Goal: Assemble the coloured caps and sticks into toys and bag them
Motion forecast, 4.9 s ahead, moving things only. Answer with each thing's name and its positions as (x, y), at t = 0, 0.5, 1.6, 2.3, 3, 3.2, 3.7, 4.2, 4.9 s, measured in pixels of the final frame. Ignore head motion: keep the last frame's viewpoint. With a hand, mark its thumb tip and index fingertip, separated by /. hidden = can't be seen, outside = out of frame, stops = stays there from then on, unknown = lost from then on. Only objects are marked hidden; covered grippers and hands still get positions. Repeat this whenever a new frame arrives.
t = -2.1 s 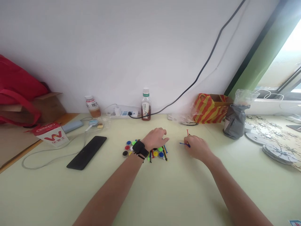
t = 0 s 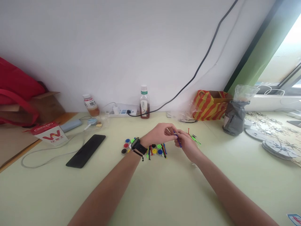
blue plastic stick: (179, 139) (178, 135) (180, 148) stops
blue round cap: (176, 134) hidden hidden hidden hidden hidden hidden hidden (168, 140)
white plastic stick: (193, 164) (193, 164) (180, 133) (182, 133) (182, 145) (182, 145) hidden hidden hidden
white round cap: (190, 152) (190, 152) hidden (180, 135) hidden hidden hidden hidden (173, 141)
yellow plastic stick: hidden hidden hidden hidden (187, 138) (188, 137) (178, 133) (184, 132) (177, 141)
left hand: (178, 139)/(178, 135) (174, 143)/(174, 141) (185, 145)/(183, 138) (179, 141)/(181, 141) (175, 143)/(177, 142) (176, 144)/(177, 143) (176, 140)/(178, 135) (179, 142)/(176, 142) (172, 149)/(173, 143)
right hand: (176, 133)/(175, 136) (178, 139)/(176, 135) (180, 134)/(180, 129) (183, 138)/(181, 138) (191, 140)/(191, 141) (192, 138)/(192, 139) (180, 133)/(181, 134) (182, 136)/(182, 136) (178, 144)/(178, 141)

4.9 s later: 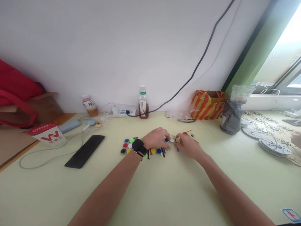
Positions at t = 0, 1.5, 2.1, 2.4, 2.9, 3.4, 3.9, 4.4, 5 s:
yellow plastic stick: (175, 141) (179, 146) stops
red plastic stick: (188, 132) (179, 131) (181, 134) (180, 140) stops
red round cap: hidden (177, 134) (175, 146) (173, 147) (172, 144) stops
green plastic stick: (194, 138) hidden hidden hidden (188, 135) (185, 133) (177, 135) (181, 139) hidden
green round cap: (192, 136) hidden hidden hidden hidden (183, 133) (175, 137) (173, 152) (168, 149)
left hand: (170, 148)/(171, 142) (178, 137)/(179, 137) (176, 149)/(177, 148) (174, 149)/(177, 149) (175, 142)/(176, 140) (180, 138)/(179, 133) (175, 142)/(175, 140) (176, 160)/(178, 156) (174, 146)/(175, 143)
right hand: (176, 143)/(177, 140) (181, 137)/(179, 135) (182, 137)/(179, 135) (186, 134)/(186, 136) (193, 137)/(190, 135) (184, 131)/(182, 130) (179, 138)/(178, 140) (181, 139)/(180, 138) (191, 135)/(190, 135)

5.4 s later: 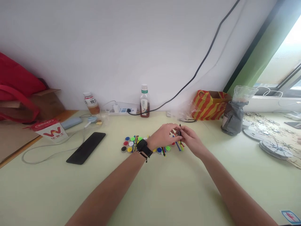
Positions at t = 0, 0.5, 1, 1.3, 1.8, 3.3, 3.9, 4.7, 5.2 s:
black plastic stick: (181, 134) (180, 131) (179, 134) (180, 136) (185, 135) (179, 145) stops
black round cap: (180, 133) (177, 134) (176, 134) (176, 136) (180, 154) (173, 149) stops
left hand: (181, 137)/(182, 132) (178, 137)/(179, 136) (178, 139)/(179, 138) (177, 141)/(179, 141) (180, 157)/(183, 157) (125, 136)/(127, 131) (126, 137)/(129, 135) (124, 135)/(129, 136) (116, 132)/(109, 144)
right hand: (180, 129)/(178, 132) (179, 137)/(179, 135) (179, 137)/(176, 135) (179, 140)/(178, 137) (183, 137)/(184, 136) (182, 134)/(182, 135) (180, 136)/(180, 130) (181, 136)/(180, 131) (196, 130)/(203, 140)

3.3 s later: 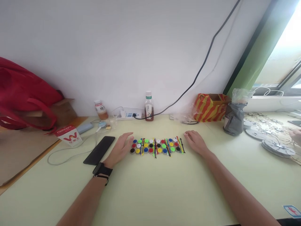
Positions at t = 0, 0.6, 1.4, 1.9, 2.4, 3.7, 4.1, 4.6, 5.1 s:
left hand: (133, 137)/(135, 133) (134, 139)/(137, 137) (132, 137)/(136, 137) (125, 134)/(120, 145) (121, 134)/(120, 144) unknown
right hand: (185, 134)/(185, 136) (183, 137)/(183, 131) (184, 137)/(184, 132) (199, 130)/(206, 140) (205, 129)/(206, 139) (201, 137)/(199, 132) (195, 138)/(193, 135) (195, 131)/(193, 131) (182, 141)/(182, 142)

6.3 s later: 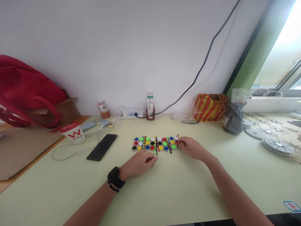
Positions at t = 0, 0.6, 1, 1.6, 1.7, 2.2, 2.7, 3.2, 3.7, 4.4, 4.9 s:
black plastic stick: (182, 143) (166, 160) (165, 147) (166, 156) (166, 156) (159, 155) (160, 158) (158, 158) (162, 158) (162, 155) (163, 154)
black round cap: (179, 146) (161, 165) (161, 158) (161, 158) (161, 158) (160, 155) (160, 157) (161, 158) (161, 158) (161, 152) (162, 154)
left hand: (158, 158)/(151, 168) (164, 169)/(165, 165) (163, 161)/(163, 157) (164, 163)/(165, 159) (164, 163)/(165, 160) (163, 160)/(164, 154) (163, 162)/(163, 157) (163, 160)/(164, 157) (164, 162)/(163, 161) (161, 154)/(159, 151) (162, 157)/(160, 153)
right hand: (181, 146)/(183, 147) (163, 167)/(166, 168) (168, 150)/(162, 150) (163, 161)/(167, 160) (164, 159)/(167, 160) (166, 155)/(168, 157) (167, 159)/(168, 160) (168, 159)/(170, 162) (167, 158)/(169, 160) (168, 149)/(169, 159) (163, 155)/(167, 160)

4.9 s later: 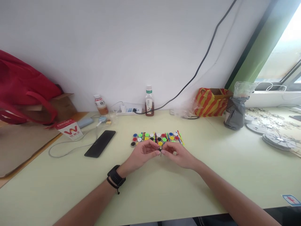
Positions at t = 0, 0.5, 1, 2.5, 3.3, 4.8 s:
green plastic stick: hidden hidden hidden hidden (177, 142) (165, 155)
green round cap: hidden hidden (173, 142) (173, 142) (173, 143) (160, 151)
black plastic stick: (161, 151) (162, 148) (191, 118) (191, 133) (195, 137) (195, 137)
black round cap: (160, 150) (160, 149) (192, 121) hidden (194, 137) (194, 137)
left hand: (160, 153)/(158, 149) (160, 154)/(158, 148) (163, 158)/(163, 156) (164, 162)/(163, 161) (164, 162)/(163, 161) (160, 153)/(162, 149)
right hand: (162, 151)/(166, 156) (162, 153)/(162, 154) (193, 124)/(193, 124) (188, 132)/(187, 134) (176, 143)/(174, 143) (165, 151)/(167, 154)

